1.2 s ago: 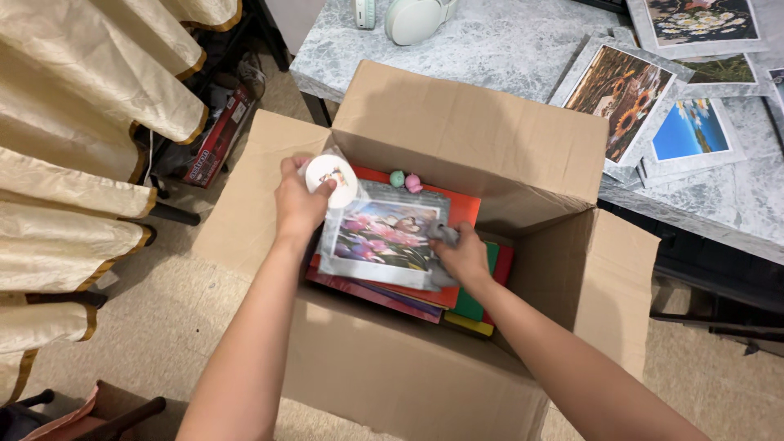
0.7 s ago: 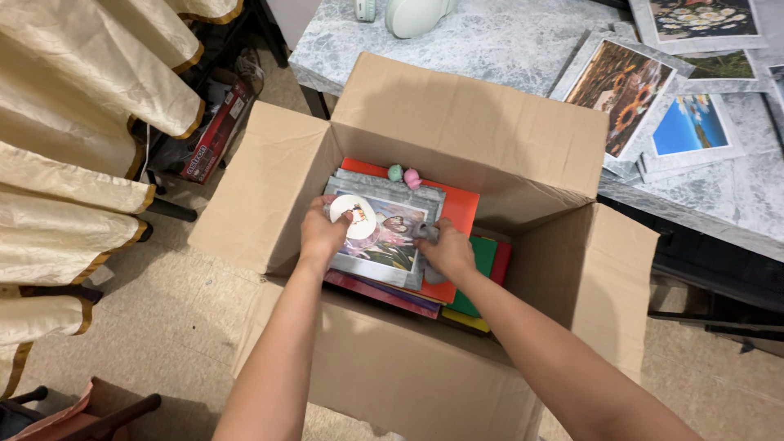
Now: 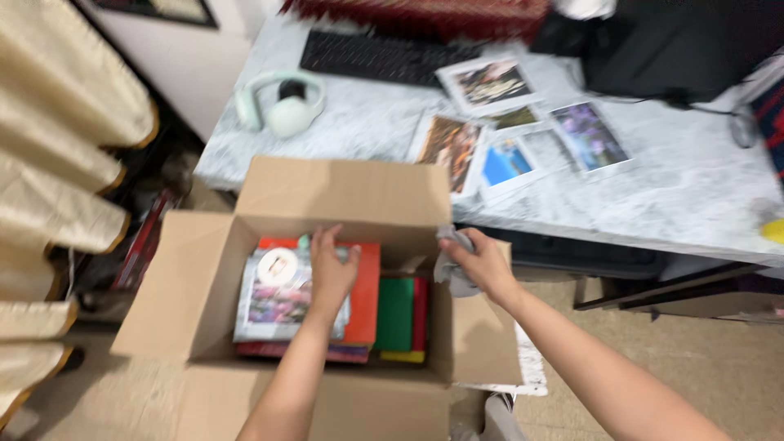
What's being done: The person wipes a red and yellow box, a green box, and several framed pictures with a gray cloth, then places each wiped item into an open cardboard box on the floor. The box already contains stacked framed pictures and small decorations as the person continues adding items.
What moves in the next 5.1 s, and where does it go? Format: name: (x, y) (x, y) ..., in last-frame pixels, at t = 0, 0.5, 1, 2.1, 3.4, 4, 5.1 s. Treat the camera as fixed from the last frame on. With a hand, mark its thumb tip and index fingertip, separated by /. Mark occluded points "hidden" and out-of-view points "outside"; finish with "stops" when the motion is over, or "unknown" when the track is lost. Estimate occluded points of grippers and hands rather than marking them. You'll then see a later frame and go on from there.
gray cloth: (454, 263) (607, 231) (630, 185) (758, 182) (553, 271) (691, 216) (748, 240)
framed purple butterfly picture: (588, 136) (588, 136) (588, 136) (722, 141) (602, 304) (635, 331) outside
left hand: (357, 247)/(338, 226) (521, 215)/(509, 200) (582, 190)/(561, 187) (627, 195)/(614, 197) (574, 311)/(552, 251) (573, 323)/(568, 295) (704, 255)/(706, 245)
right hand: (446, 243)/(448, 243) (608, 209)/(605, 212) (630, 163)/(645, 157) (747, 152)/(750, 144) (569, 295)/(559, 284) (729, 203)/(710, 236) (740, 284)/(758, 241)

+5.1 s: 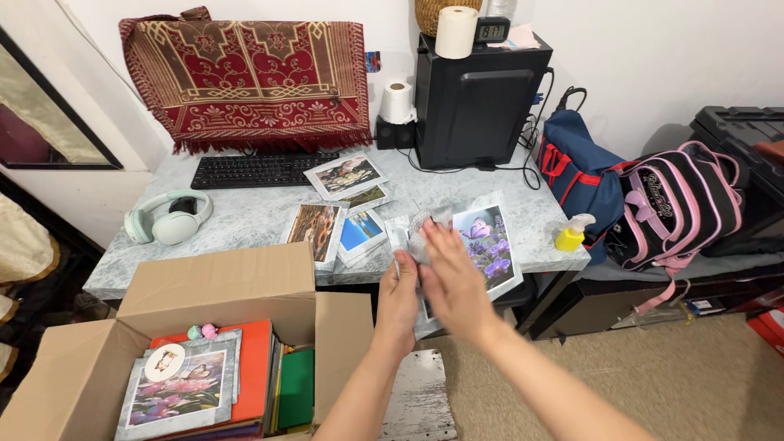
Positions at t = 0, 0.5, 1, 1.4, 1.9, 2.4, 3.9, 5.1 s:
gray cloth: (425, 238) (391, 248) (371, 255) (374, 240) (429, 243) (455, 243) (462, 230) (444, 261)
framed purple butterfly picture: (475, 255) (444, 274) (426, 269) (426, 274) (382, 237) (403, 234) (398, 239) (412, 316)
left hand: (402, 253)/(427, 249) (348, 243)/(403, 227) (325, 242)/(399, 233) (344, 244)/(385, 230) (363, 245)/(369, 235) (403, 265)/(392, 247) (402, 276)/(388, 254) (416, 253)/(416, 244)
right hand: (432, 267)/(430, 237) (399, 277)/(392, 249) (379, 290)/(364, 269) (380, 262)/(369, 224) (429, 225)/(445, 210) (469, 220)/(449, 221) (471, 196)/(455, 202) (422, 236)/(427, 246)

